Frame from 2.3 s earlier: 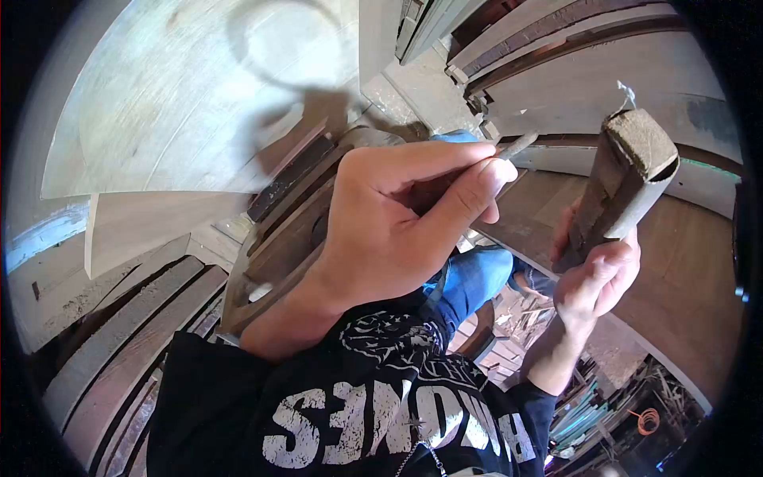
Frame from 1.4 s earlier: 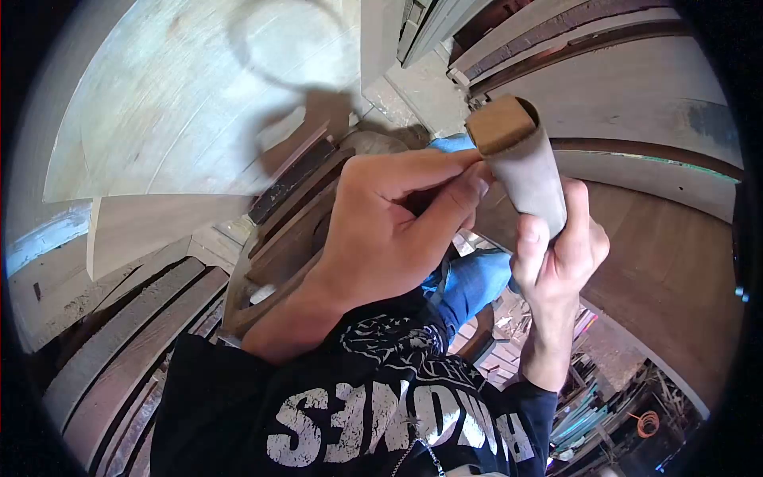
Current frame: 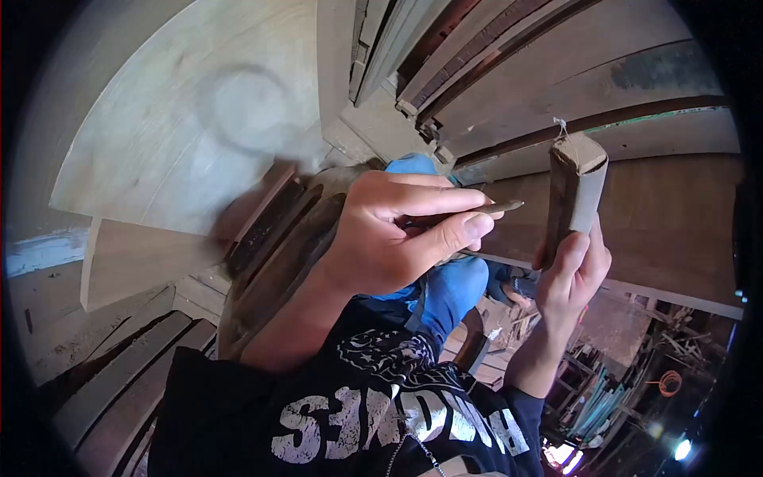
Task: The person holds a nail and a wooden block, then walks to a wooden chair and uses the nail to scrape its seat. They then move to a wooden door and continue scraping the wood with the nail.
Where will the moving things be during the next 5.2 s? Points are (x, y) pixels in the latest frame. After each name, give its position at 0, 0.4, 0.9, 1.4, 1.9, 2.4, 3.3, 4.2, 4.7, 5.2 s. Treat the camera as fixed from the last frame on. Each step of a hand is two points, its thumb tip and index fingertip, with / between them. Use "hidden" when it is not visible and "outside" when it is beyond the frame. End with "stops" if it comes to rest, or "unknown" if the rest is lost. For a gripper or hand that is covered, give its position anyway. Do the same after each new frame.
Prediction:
thin pointed nail-like pencil: (479, 211) (474, 199) (469, 185) (465, 171) (420, 208) (437, 198) (469, 178) (431, 158) (455, 173) (444, 166)
sandpaper-wrapped wooden block: (573, 200) (559, 227) (486, 176) (606, 124) (504, 198) (578, 122) (542, 198) (553, 113) (524, 161) (516, 160)
left hand: (475, 218)/(476, 206) (465, 211)/(468, 201) (448, 184)/(446, 185) (462, 178)/(468, 179) (458, 198)/(465, 196) (459, 194)/(460, 186) (459, 196)/(470, 193) (430, 172)/(438, 174) (451, 188)/(462, 188) (437, 181)/(449, 168)
right hand: (582, 227)/(553, 209) (537, 270)/(545, 229) (460, 209)/(514, 180) (603, 143)/(598, 155) (483, 237)/(534, 218) (575, 130)/(582, 149) (522, 232)/(542, 220) (550, 124)/(558, 147) (519, 184)/(529, 191) (511, 189)/(511, 196)

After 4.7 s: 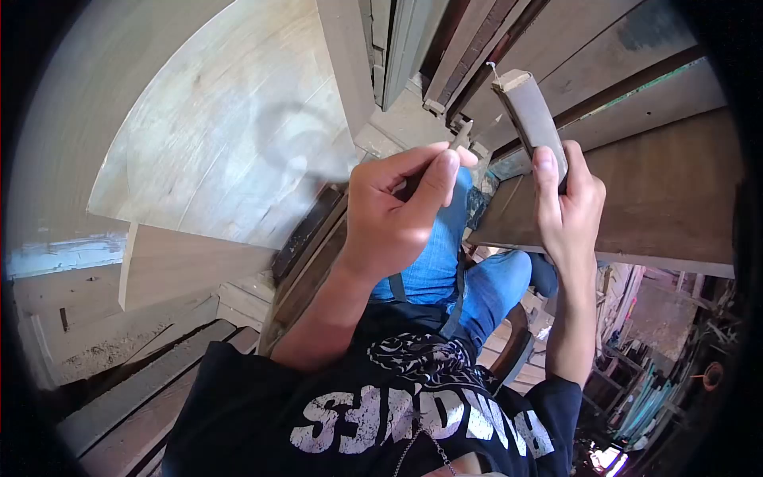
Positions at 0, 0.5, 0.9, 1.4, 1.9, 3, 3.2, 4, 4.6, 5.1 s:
thin pointed nail-like pencil: (455, 142) (443, 137) (436, 136) (437, 138) (425, 145) hidden hidden (425, 137) (427, 140) (428, 143)
sandpaper-wrapped wooden block: (533, 126) (522, 125) (518, 134) (494, 150) (471, 143) (453, 148) (455, 145) (471, 145) (448, 130) (524, 177)
left hand: (451, 156)/(467, 158) (437, 152)/(450, 139) (432, 153)/(439, 128) (432, 156)/(438, 145) (424, 153)/(428, 143) (410, 143)/(414, 139) (405, 141)/(411, 142) (414, 150)/(418, 146) (415, 157)/(421, 158) (415, 154)/(424, 149)
right hand: (531, 149)/(546, 159) (520, 154)/(526, 165) (526, 163)/(520, 166) (474, 185)/(510, 166) (461, 174)/(503, 156) (452, 174)/(442, 176) (437, 178)/(458, 162) (469, 176)/(474, 174) (436, 170)/(469, 155) (518, 198)/(531, 193)

